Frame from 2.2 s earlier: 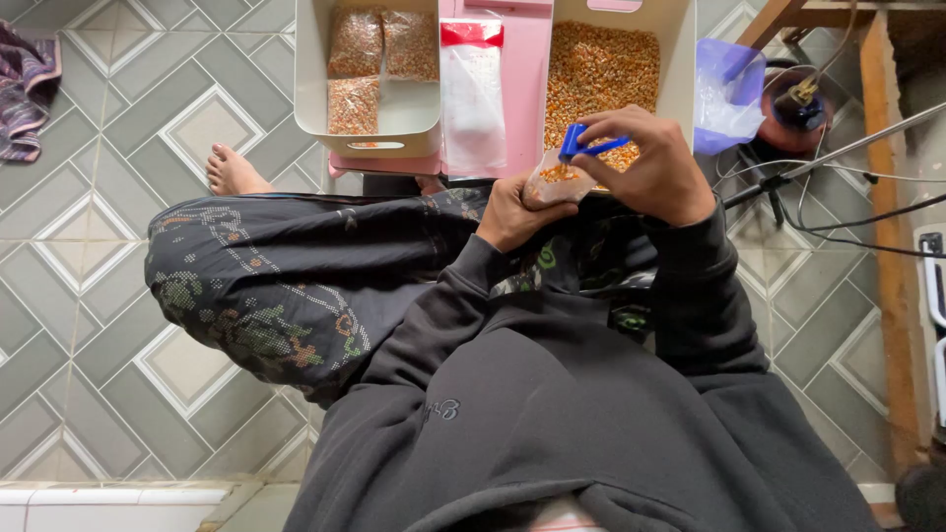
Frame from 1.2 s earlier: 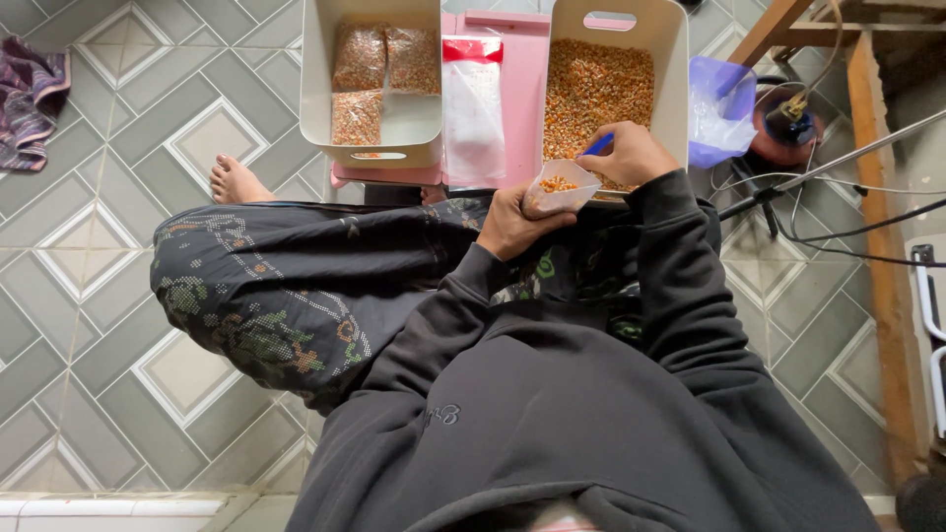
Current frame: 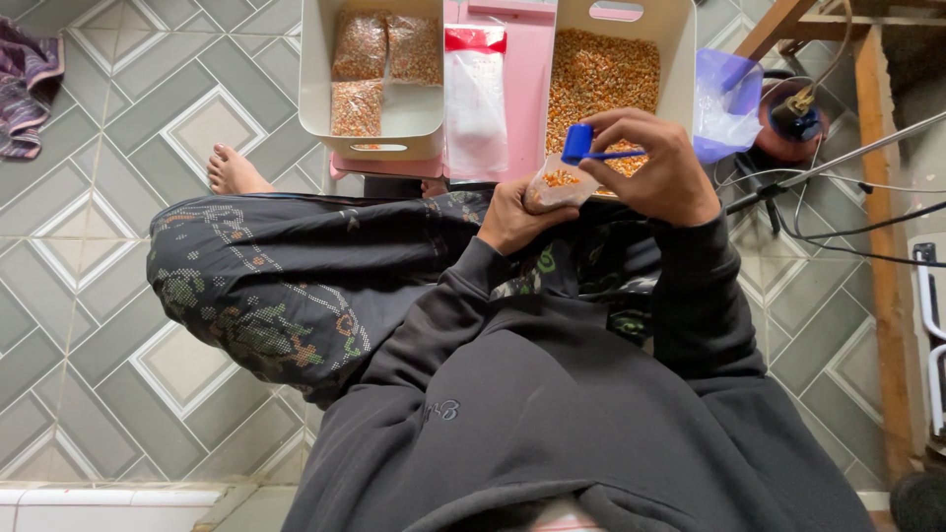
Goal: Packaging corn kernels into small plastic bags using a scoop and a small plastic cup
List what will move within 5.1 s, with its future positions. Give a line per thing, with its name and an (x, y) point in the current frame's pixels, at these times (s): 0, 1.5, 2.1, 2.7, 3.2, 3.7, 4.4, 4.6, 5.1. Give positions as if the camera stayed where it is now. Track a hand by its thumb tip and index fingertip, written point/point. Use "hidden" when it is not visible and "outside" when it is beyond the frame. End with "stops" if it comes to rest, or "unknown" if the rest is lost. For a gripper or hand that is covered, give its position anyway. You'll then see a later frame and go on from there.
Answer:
blue plastic scoop: (582, 146) (600, 121) (577, 159) (618, 105) (603, 133) (603, 118) (583, 143) (601, 114) (596, 128)
right hand: (578, 170)/(592, 155) (604, 114)/(604, 111) (577, 178)/(574, 152) (612, 106)/(615, 92) (584, 143)/(587, 136) (606, 109)/(605, 110) (586, 156)/(584, 140) (604, 118)/(604, 108) (591, 128)/(589, 125)

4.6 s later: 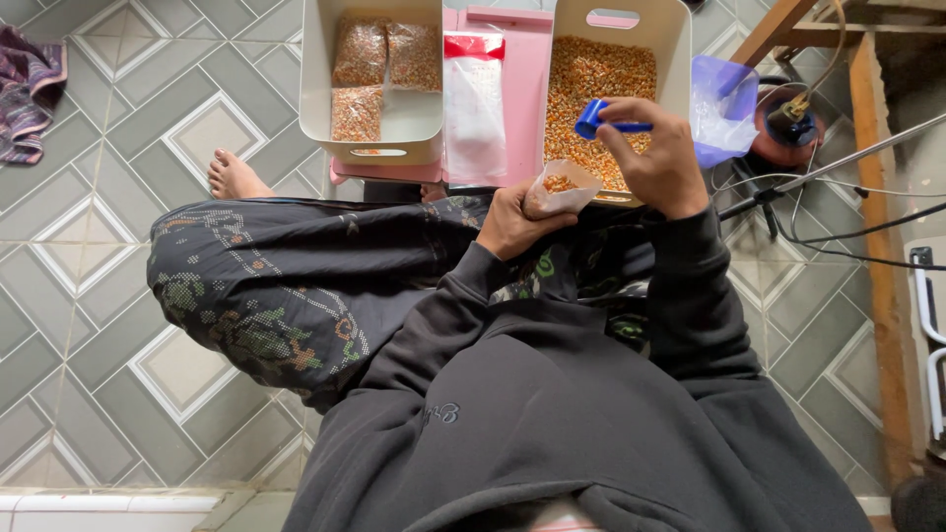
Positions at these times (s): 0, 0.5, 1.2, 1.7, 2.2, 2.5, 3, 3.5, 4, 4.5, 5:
blue plastic scoop: (596, 121) (592, 135) (598, 125) (579, 151) (607, 145) (599, 142) (599, 127) (593, 140) (602, 148) (598, 132) (579, 155)
right hand: (598, 126)/(598, 115) (587, 135)/(585, 132) (616, 116)/(601, 115) (591, 168)/(580, 156) (603, 142)/(603, 139) (596, 135)/(594, 134) (616, 119)/(606, 119) (597, 155)/(592, 143) (597, 149)/(597, 145) (608, 121)/(603, 123) (587, 168)/(575, 150)

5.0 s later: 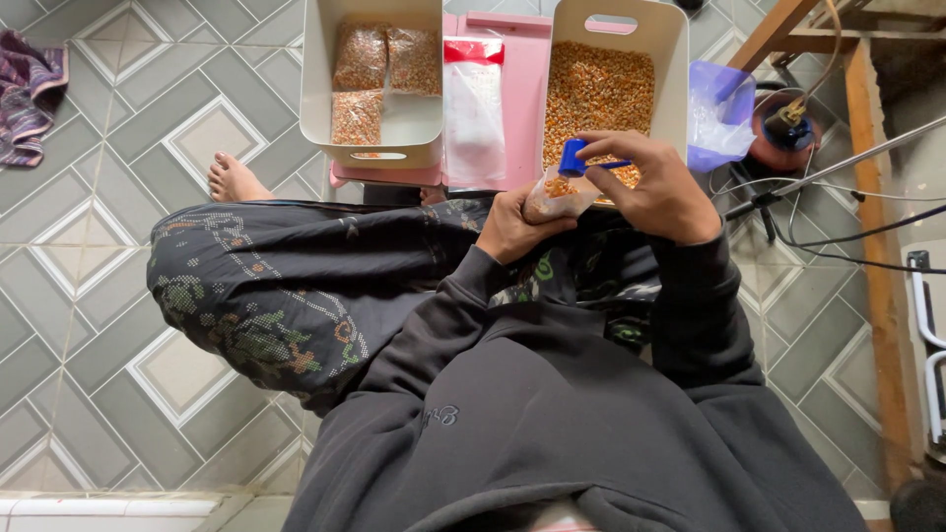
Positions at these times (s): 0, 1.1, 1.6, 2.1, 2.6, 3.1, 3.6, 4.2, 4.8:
blue plastic scoop: (576, 160) (595, 144) (599, 144) (613, 135) (613, 158) stops
small open plastic bag of corn kernels: (557, 197) (560, 195) (559, 195) (562, 197) (561, 205) (578, 229) (578, 233) (578, 238) (558, 212)
left hand: (575, 227)/(564, 198) (577, 227)/(564, 196) (574, 228)/(562, 197) (579, 228)/(567, 195) (583, 235)/(565, 207) (593, 264)/(589, 219) (592, 268)/(594, 209) (583, 267)/(599, 207) (581, 244)/(573, 223)
right hand: (584, 173)/(573, 155) (600, 133)/(596, 135) (611, 141)/(601, 131) (613, 141)/(610, 130) (582, 249)/(582, 194) (553, 262)/(555, 245) (549, 263)/(549, 245) (547, 269)/(551, 248) (571, 257)/(598, 188)

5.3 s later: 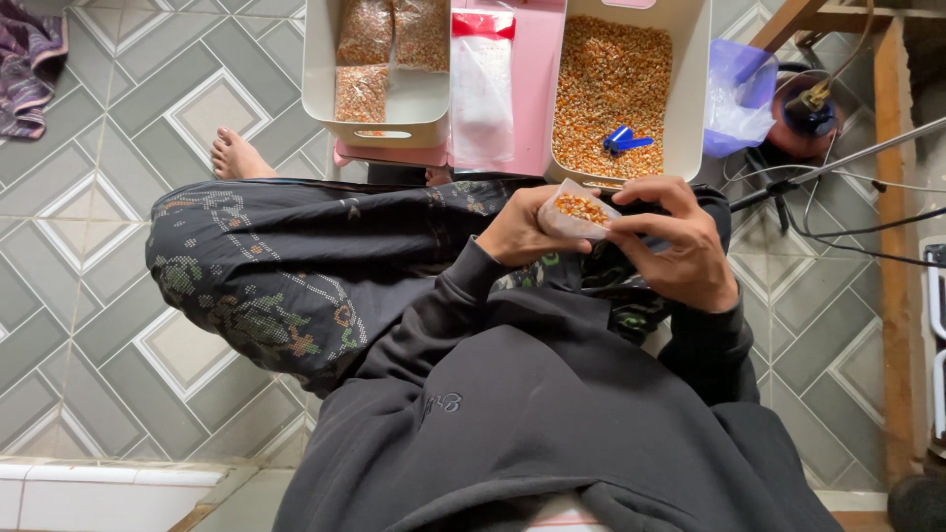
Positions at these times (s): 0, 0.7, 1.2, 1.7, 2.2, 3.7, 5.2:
blue plastic scoop: (624, 140) (624, 140) (624, 140) (624, 140) (624, 140) (624, 140) (627, 114)
left hand: (594, 254)/(594, 218) (588, 243)/(595, 211) (596, 239)/(589, 215) (590, 224)/(582, 213) (596, 223)/(594, 208) (593, 227)/(585, 216) (585, 209)/(579, 196)
right hand: (607, 231)/(606, 225) (569, 235)/(573, 234) (612, 223)/(610, 214) (619, 215)/(620, 214) (612, 221)/(608, 189) (633, 136)/(629, 118) (628, 118)/(630, 106)

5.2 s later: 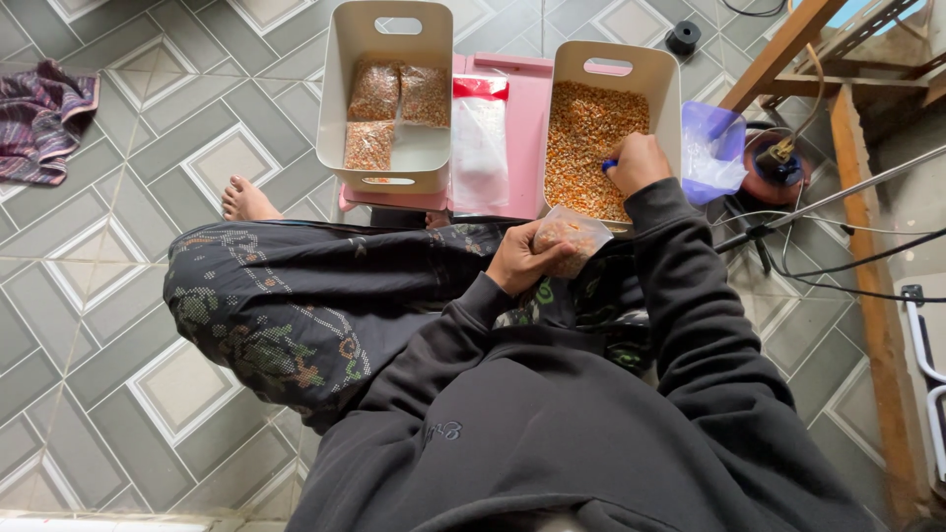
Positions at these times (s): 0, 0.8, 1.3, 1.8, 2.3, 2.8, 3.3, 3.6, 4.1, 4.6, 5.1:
blue plastic scoop: (609, 164) (596, 154) (588, 176) (565, 202) (598, 162) (595, 180) stops
small open plastic bag of corn kernels: (571, 241) (564, 232) (560, 233) (552, 233) (562, 232) (560, 237) (568, 245) (563, 241) (564, 245) (564, 237) (574, 250)
left hand: (573, 246)/(568, 235) (565, 236)/(564, 232) (566, 240)/(563, 230) (566, 243)/(556, 232) (568, 243)/(557, 229) (570, 250)/(562, 239) (580, 260)/(575, 248) (576, 256)/(568, 246) (574, 283)/(573, 246) (579, 265)/(569, 248) (584, 283)/(581, 256)
right hand: (610, 168)/(612, 157) (599, 142)/(598, 145) (591, 170)/(589, 168) (563, 216)/(559, 197) (595, 168)/(601, 151) (572, 233)/(568, 203) (588, 229)/(577, 210) (579, 259)/(579, 251) (589, 262)/(588, 264) (580, 273)/(596, 195) (544, 284)/(546, 262)

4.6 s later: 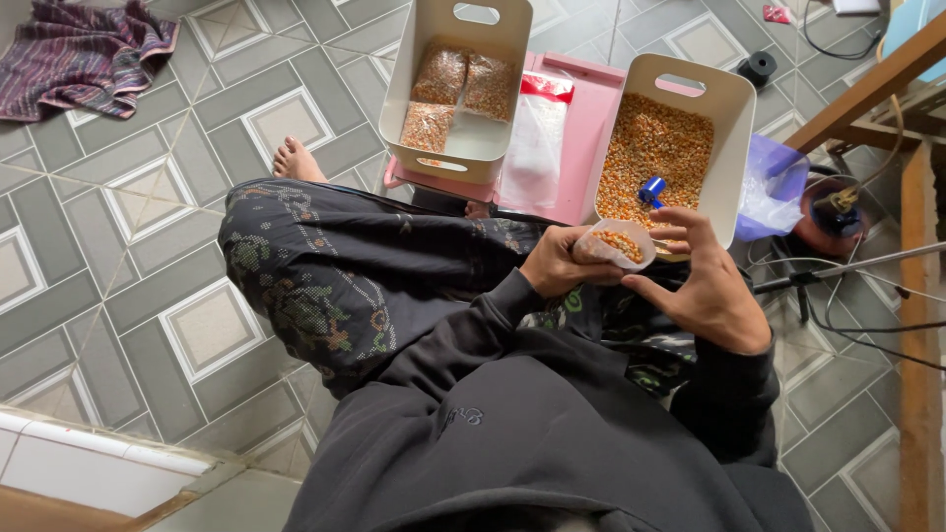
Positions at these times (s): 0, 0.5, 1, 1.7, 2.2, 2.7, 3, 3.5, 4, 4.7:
blue plastic scoop: (652, 192) (652, 192) (652, 192) (651, 187) (646, 195) (637, 196) (638, 192) (642, 197) (656, 170) (668, 184)
small open plastic bag of corn kernels: (613, 247) (622, 262) (619, 268) (609, 244) stops
left hand: (625, 278)/(617, 259) (627, 296)/(629, 269) (623, 306)/(635, 265) (622, 276)/(620, 251) (618, 263)/(609, 250) (617, 263)/(614, 249) (618, 262)/(614, 244) stops
right hand: (626, 285)/(658, 209) (586, 291)/(591, 269) (583, 298)/(578, 272) (636, 195)/(652, 172) (644, 205)/(646, 184) (632, 202)/(633, 203) (634, 187)/(638, 194) (630, 204)/(637, 191) (647, 174)/(660, 161) (664, 182)/(665, 175)

